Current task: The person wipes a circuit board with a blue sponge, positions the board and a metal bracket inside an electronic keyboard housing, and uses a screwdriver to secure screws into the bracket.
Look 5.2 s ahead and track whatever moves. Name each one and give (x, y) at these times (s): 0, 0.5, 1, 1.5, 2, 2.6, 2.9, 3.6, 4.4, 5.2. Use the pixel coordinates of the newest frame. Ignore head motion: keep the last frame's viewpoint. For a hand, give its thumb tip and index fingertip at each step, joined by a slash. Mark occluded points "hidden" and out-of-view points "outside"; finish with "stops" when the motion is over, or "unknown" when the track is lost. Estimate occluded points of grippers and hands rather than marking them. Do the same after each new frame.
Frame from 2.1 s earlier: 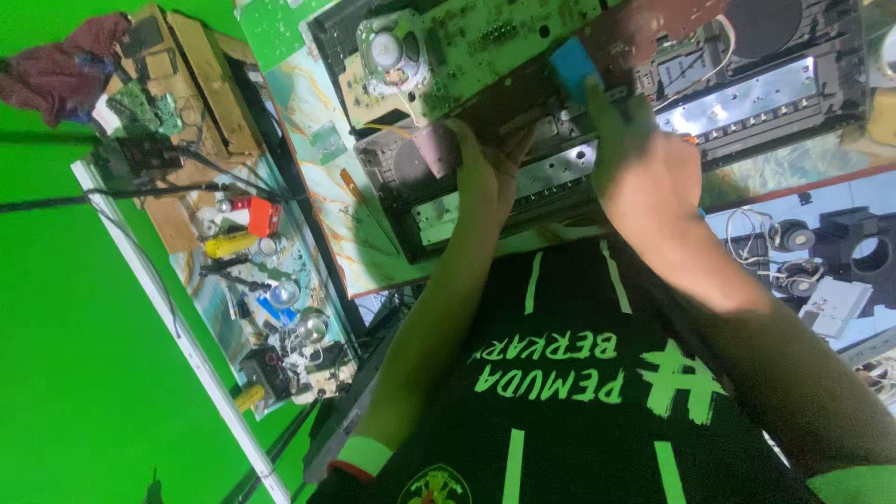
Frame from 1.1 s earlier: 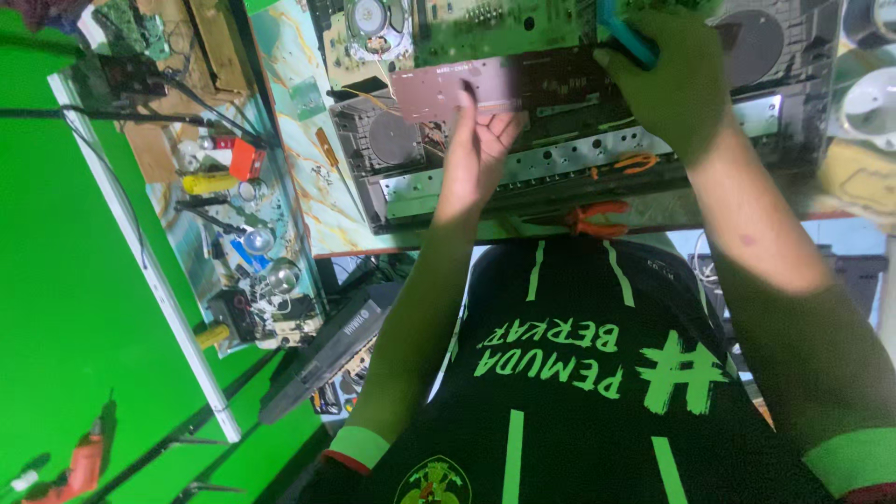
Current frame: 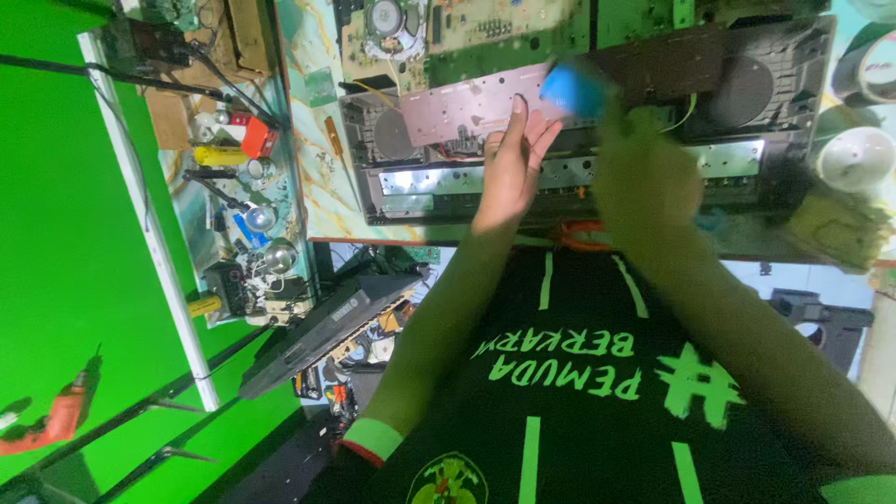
blue cleaning brush: (585, 95) (582, 67) (545, 57) (611, 54) (658, 40) (713, 96) (653, 128) (554, 161) (525, 119) (548, 106)
long brown and green circuit board: (560, 88) (558, 90) (554, 82) (537, 85) (554, 79) (550, 66) (509, 125) (478, 85) (458, 85) (465, 88)
left hand: (513, 109)/(535, 118) (511, 103)/(540, 104) (458, 119)/(510, 88) (486, 101)/(512, 103) (495, 97)/(513, 93) (479, 127)/(514, 134) (525, 123)/(557, 112) (474, 132)/(541, 92) (460, 123)/(516, 85) (468, 119)/(523, 87)
right hand: (613, 143)/(622, 94) (582, 137)/(590, 127) (546, 136)/(556, 139) (606, 122)/(615, 58) (675, 107)/(686, 71) (680, 99)/(679, 109) (624, 142)/(629, 162) (582, 171)/(589, 150) (577, 160)/(558, 112) (559, 148)/(575, 121)

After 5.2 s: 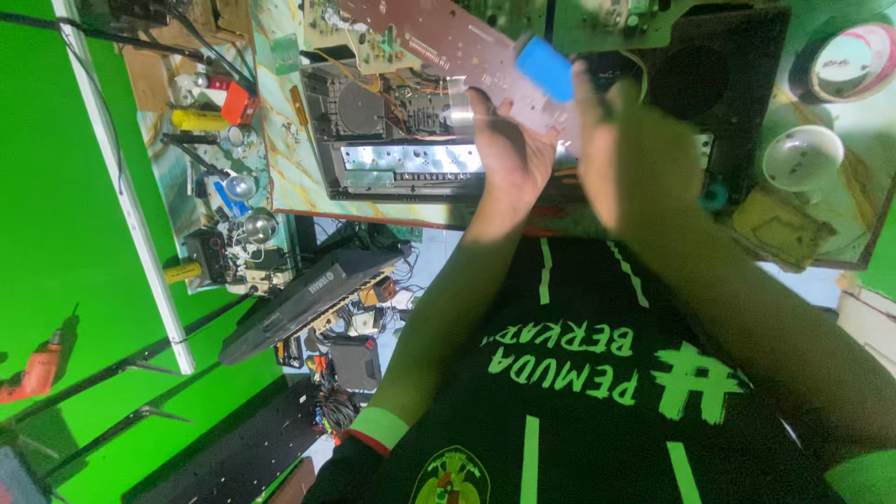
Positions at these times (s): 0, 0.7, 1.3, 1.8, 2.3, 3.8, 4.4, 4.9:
blue cleaning brush: (557, 77) (567, 142) (579, 143) (603, 136) (600, 137) (616, 47) (626, 42) (609, 73)
long brown and green circuit board: (465, 50) (465, 47) (451, 57) (453, 59) (454, 61) (505, 44) (538, 72) (559, 88)
left hand: (466, 87)/(527, 54) (448, 85)/(505, 37) (445, 84)/(499, 34) (446, 83)/(501, 30) (453, 83)/(509, 35) (518, 90)/(572, 55) (420, 92)/(476, 44) (473, 65)/(509, 45)
right hand: (567, 125)/(584, 96) (609, 168)/(593, 115) (622, 188)/(615, 120) (636, 189)/(639, 126) (636, 182)/(633, 122) (603, 98)/(628, 71) (627, 99)/(634, 80) (632, 127)/(624, 81)

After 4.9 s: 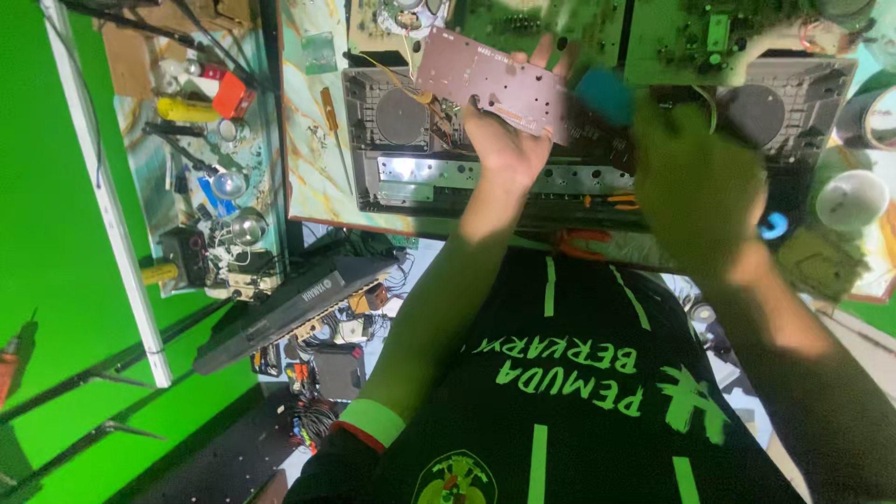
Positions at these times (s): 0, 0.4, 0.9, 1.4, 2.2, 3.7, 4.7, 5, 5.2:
blue cleaning brush: (616, 101) (560, 141) (504, 117) (527, 81) (576, 82) (647, 185) (638, 189) (674, 187) (648, 209)
long brown and green circuit board: (563, 112) (591, 113) (562, 114) (575, 119) (647, 114) (604, 159) (610, 188) (619, 184) (610, 182)
left hand: (481, 85)/(518, 69) (494, 92)/(534, 80) (485, 82)/(516, 49) (503, 108)/(517, 103) (467, 44)/(519, 3) (452, 60)/(491, 89) (508, 155)/(510, 147) (494, 152)/(493, 139) (505, 168)/(499, 180)
right hand: (636, 153)/(630, 109) (621, 157)/(633, 145) (560, 153)/(569, 150) (530, 132)/(557, 64) (612, 122)/(606, 76) (635, 232)/(649, 173) (638, 218)/(670, 171) (683, 211)/(689, 190) (666, 233)/(672, 202)

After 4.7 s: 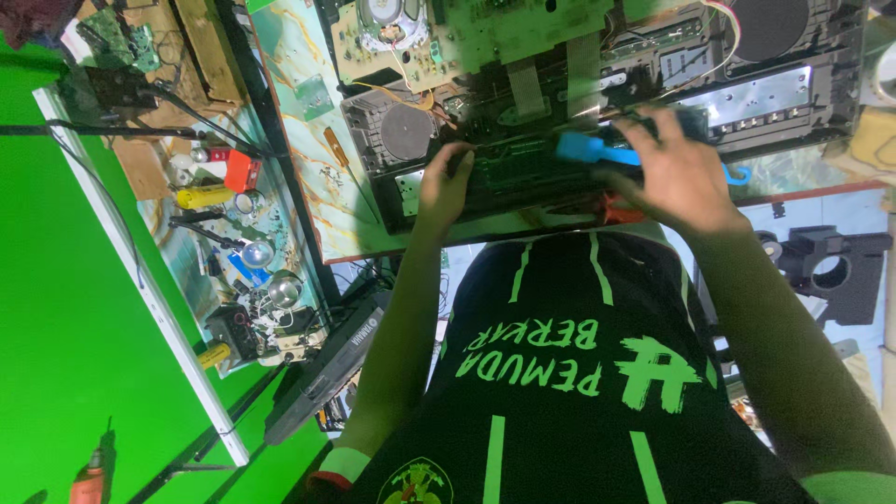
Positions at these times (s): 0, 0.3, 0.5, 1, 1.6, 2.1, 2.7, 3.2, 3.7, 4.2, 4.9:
blue cleaning brush: (599, 151) (633, 139) (615, 167) (606, 181) (623, 187) (637, 167) (690, 144) (744, 121) stops
long brown and green circuit board: (567, 158) (567, 153) (566, 153) (503, 163) (503, 163) (503, 163) (533, 134) (544, 99) outside outside outside
left hand: (474, 155)/(474, 147) (455, 158)/(452, 146) (472, 169)/(472, 181) (578, 213)/(572, 178) (596, 214)/(588, 183) (540, 209)/(541, 192) (462, 176)/(436, 145) (449, 147)/(442, 123) (466, 24)/(461, 20) outside outside
right hand: (612, 179)/(630, 125) (651, 159)/(654, 137) (641, 186)/(639, 154) (638, 214)/(620, 189) (651, 198)/(648, 175) (649, 167)/(654, 158) (630, 143)/(634, 104) (687, 108)/(693, 75) outside outside outside

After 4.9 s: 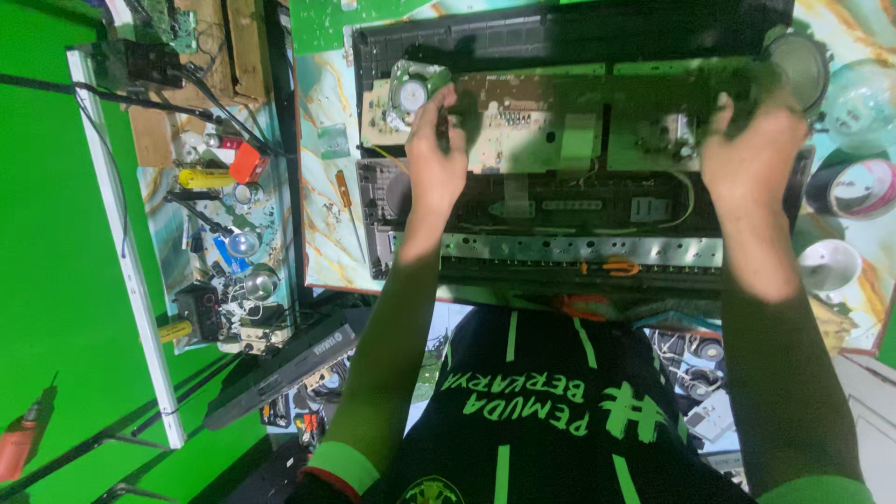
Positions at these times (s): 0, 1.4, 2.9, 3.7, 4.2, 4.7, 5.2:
left hand: (451, 120)/(445, 83) (459, 299)/(455, 301) (437, 287)/(420, 263) (437, 290)/(418, 262) (431, 289)/(415, 262) (411, 280)/(399, 258) (396, 271)/(386, 243)
right hand: (733, 111)/(750, 90) (581, 331)/(588, 332) (456, 246)/(464, 228) (459, 246)/(461, 241) (455, 240)/(464, 239) (481, 250)/(485, 253) (485, 297)/(486, 287)

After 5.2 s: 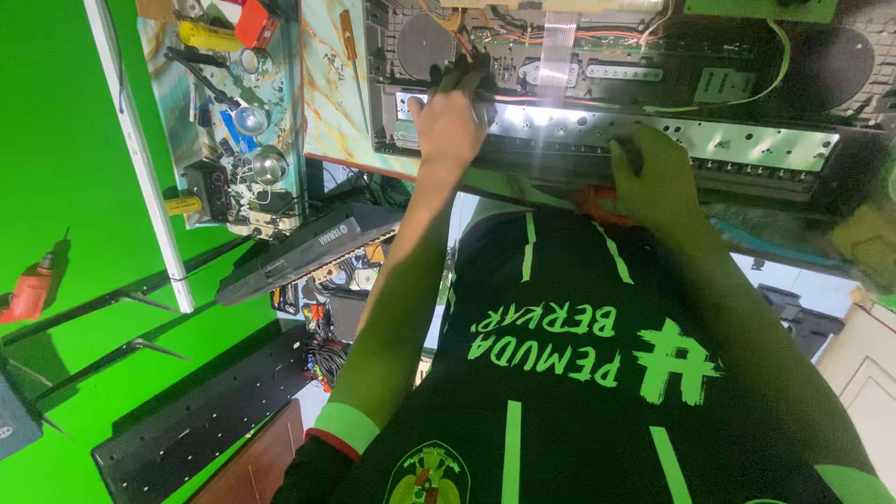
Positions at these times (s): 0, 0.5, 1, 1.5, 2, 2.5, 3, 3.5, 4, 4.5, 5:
white and orange wire: (644, 106) (644, 106) (598, 98) (603, 74) (694, 89) (716, 86) (657, 80) (681, 60) (744, 64) (778, 111) outside
left hand: (484, 118)/(473, 79) (471, 90)/(454, 42) (462, 72)/(442, 54) (462, 75)/(441, 50) (466, 69)/(447, 44) (468, 105)/(462, 69) (468, 118)/(456, 79) (469, 115)/(449, 109) (477, 84)/(464, 37) (598, 87)/(617, 44) (614, 83)/(625, 78)
right hand: (613, 147)/(613, 135) (615, 142)/(617, 127) (598, 107)/(606, 84) (614, 81)/(608, 86) (697, 94)/(700, 88) (713, 103)/(710, 92) (689, 100)/(703, 101) (711, 93)/(711, 74) (707, 75)/(710, 66) (660, 111)/(656, 92) (725, 87)/(757, 55)

